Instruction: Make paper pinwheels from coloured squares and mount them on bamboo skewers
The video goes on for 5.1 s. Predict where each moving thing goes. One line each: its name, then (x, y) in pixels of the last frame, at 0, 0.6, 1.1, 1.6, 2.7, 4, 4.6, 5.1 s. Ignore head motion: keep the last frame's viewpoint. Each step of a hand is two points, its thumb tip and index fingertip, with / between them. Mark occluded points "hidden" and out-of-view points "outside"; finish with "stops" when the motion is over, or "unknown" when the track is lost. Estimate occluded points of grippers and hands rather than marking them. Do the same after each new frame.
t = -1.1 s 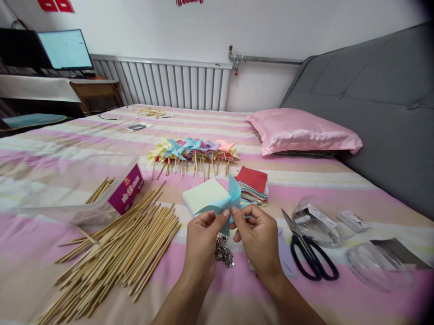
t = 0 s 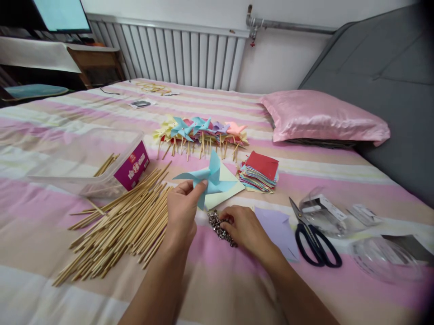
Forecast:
light blue paper pinwheel: (209, 181) (212, 183) (226, 188) (233, 190) (236, 190) (239, 195) stops
silver thumbtack: hidden hidden (231, 208) (235, 199) hidden hidden hidden (236, 199)
left hand: (210, 180)/(207, 181) (213, 183)/(210, 186) (228, 190)/(224, 200) (238, 193)/(234, 203) (239, 194)/(238, 195) (237, 196)/(237, 196) (240, 195)/(242, 197) (242, 198)/(237, 201)
right hand: (226, 223)/(218, 222) (225, 218)/(217, 220) (235, 207)/(233, 209) (237, 200)/(237, 198) (241, 195)/(249, 187) (240, 195)/(234, 190) (242, 194)/(236, 186) (238, 199)/(233, 192)

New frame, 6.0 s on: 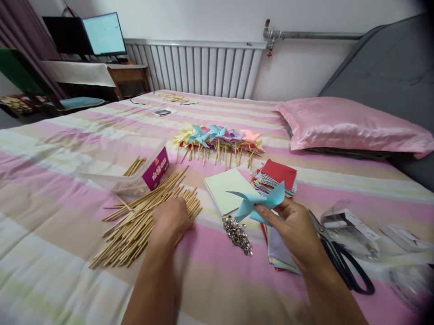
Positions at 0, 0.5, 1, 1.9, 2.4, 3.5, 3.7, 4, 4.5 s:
light blue paper pinwheel: (256, 202) (257, 202) (255, 203) (244, 224) (244, 223) (243, 218) (245, 219) (252, 216) (274, 193)
bamboo skewer: hidden hidden (192, 207) (231, 211) (230, 212) (230, 212) (232, 213) (236, 209) (241, 204)
left hand: (190, 226)/(187, 220) (184, 216)/(186, 214) (187, 213)/(192, 213) (228, 212)/(233, 217) (230, 217)/(237, 218) (229, 216)/(237, 216) (230, 216)/(237, 215) (237, 218)/(242, 218) (233, 205)/(232, 217)
right hand: (256, 205)/(253, 198) (255, 206)/(253, 199) (254, 207)/(251, 201) (254, 219)/(253, 218) (254, 220)/(254, 220) (251, 217)/(252, 212) (251, 215)/(254, 214) (258, 211)/(258, 211) (276, 194)/(273, 188)

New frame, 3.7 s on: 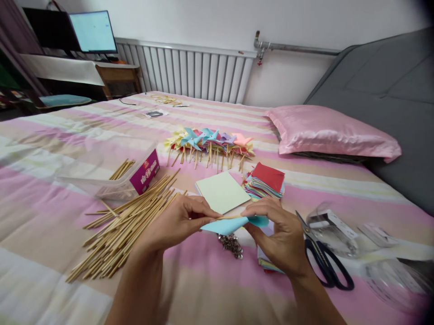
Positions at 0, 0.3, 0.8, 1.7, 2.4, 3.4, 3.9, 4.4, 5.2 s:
light blue paper pinwheel: (235, 223) (241, 220) (260, 197) (257, 175) (259, 176) (256, 174) (253, 169) (259, 177) (235, 159)
silver thumbtack: hidden hidden hidden (265, 174) (265, 176) (263, 174) (259, 170) (265, 177) (241, 158)
bamboo skewer: (221, 218) (224, 214) (229, 208) (237, 197) (239, 196) (236, 193) (236, 190) (238, 195) (227, 188)
left hand: (219, 221)/(227, 220) (226, 222)/(231, 223) (223, 210)/(222, 221) (242, 200)/(241, 210) (244, 203)/(244, 208) (242, 200)/(241, 205) (239, 199)/(238, 203) (242, 202)/(242, 208) (236, 195)/(235, 198)
right hand: (240, 219)/(243, 218) (246, 215)/(247, 215) (264, 198)/(262, 192) (280, 189)/(279, 189) (293, 197)/(291, 170) (284, 198)/(294, 171) (278, 200)/(270, 183) (284, 202)/(281, 177) (268, 196)/(262, 192)

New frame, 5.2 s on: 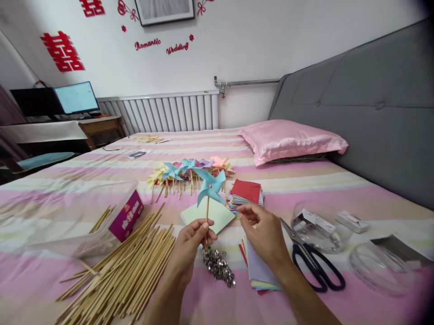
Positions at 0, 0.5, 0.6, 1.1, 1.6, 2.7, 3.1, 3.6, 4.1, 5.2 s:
light blue paper pinwheel: (210, 186) (199, 187) (202, 188) (216, 182) (219, 150) (206, 163) (209, 160) stops
silver thumbtack: (210, 185) (196, 187) (198, 188) (206, 183) (207, 152) hidden hidden hidden hidden hidden
bamboo skewer: (207, 215) (204, 216) (207, 217) (218, 217) (219, 174) (212, 179) stops
lavender paper square: (262, 265) (262, 265) (262, 265) (262, 265) (262, 265) (262, 265) (262, 265) (262, 265) (268, 257) (236, 232)
left hand: (211, 222)/(214, 224) (207, 221)/(212, 227) (208, 222)/(213, 228) (206, 224)/(213, 231) (201, 227)/(207, 231) (199, 228)/(205, 232) (203, 224)/(207, 228) (213, 224)/(213, 227) (215, 226)/(215, 229) (216, 221)/(229, 227)
right hand: (241, 215)/(236, 212) (210, 244)/(203, 234) (206, 246)/(201, 242) (205, 238)/(209, 237) (208, 188)/(212, 193) (207, 179)/(211, 178) (227, 217)/(226, 208) (276, 251)/(268, 229) (273, 252)/(266, 232) (254, 221)/(255, 221)

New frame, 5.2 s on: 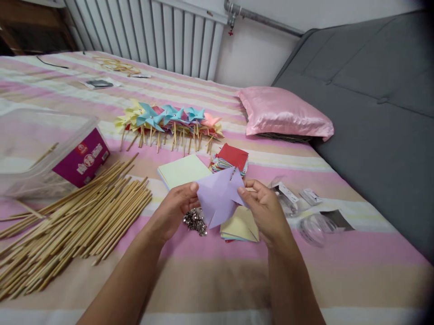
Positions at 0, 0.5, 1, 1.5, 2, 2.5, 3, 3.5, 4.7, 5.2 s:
lavender paper square: (219, 196) (205, 197) (207, 201) (221, 184) (213, 196) (213, 204) (217, 210) (214, 216) (199, 195) (194, 187)
left hand: (198, 182)/(210, 189) (204, 187)/(209, 189) (192, 177)/(197, 187) (185, 175)/(192, 180) (189, 176)/(209, 193) (209, 199)/(214, 201) (215, 205)/(217, 211) (215, 205)/(217, 212) (200, 186)/(199, 184) (188, 182)/(190, 178)
right hand: (238, 187)/(237, 187) (215, 202)/(220, 193) (218, 202)/(219, 198) (229, 191)/(230, 185) (222, 201)/(229, 198) (228, 195)/(230, 198) (220, 195)/(222, 186) (225, 190)/(220, 194) (233, 189)/(230, 186) (221, 212)/(225, 209)

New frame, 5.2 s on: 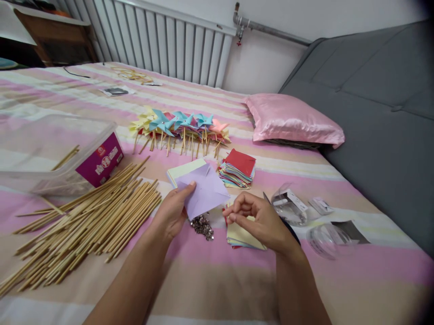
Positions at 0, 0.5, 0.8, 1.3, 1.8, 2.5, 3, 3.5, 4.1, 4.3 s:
lavender paper square: (203, 190) (210, 189) (212, 207) (213, 210) (215, 212) (217, 211) (216, 209) (213, 205) (208, 200) (203, 193)
left hand: (198, 184)/(200, 181) (202, 183)/(206, 179) (210, 190)/(213, 195) (216, 196)/(217, 205) (219, 200)/(218, 209) (222, 210)/(217, 213) (220, 210)/(218, 208) (219, 206)/(218, 198) (212, 198)/(207, 190) (205, 192)/(200, 185)
right hand: (230, 216)/(234, 213) (217, 208)/(214, 207) (222, 208)/(226, 214) (221, 208)/(226, 217) (219, 211)/(225, 214) (220, 209)/(227, 216) (220, 209)/(227, 205) (228, 201)/(234, 184) (239, 196)/(242, 187) (221, 217)/(214, 211)

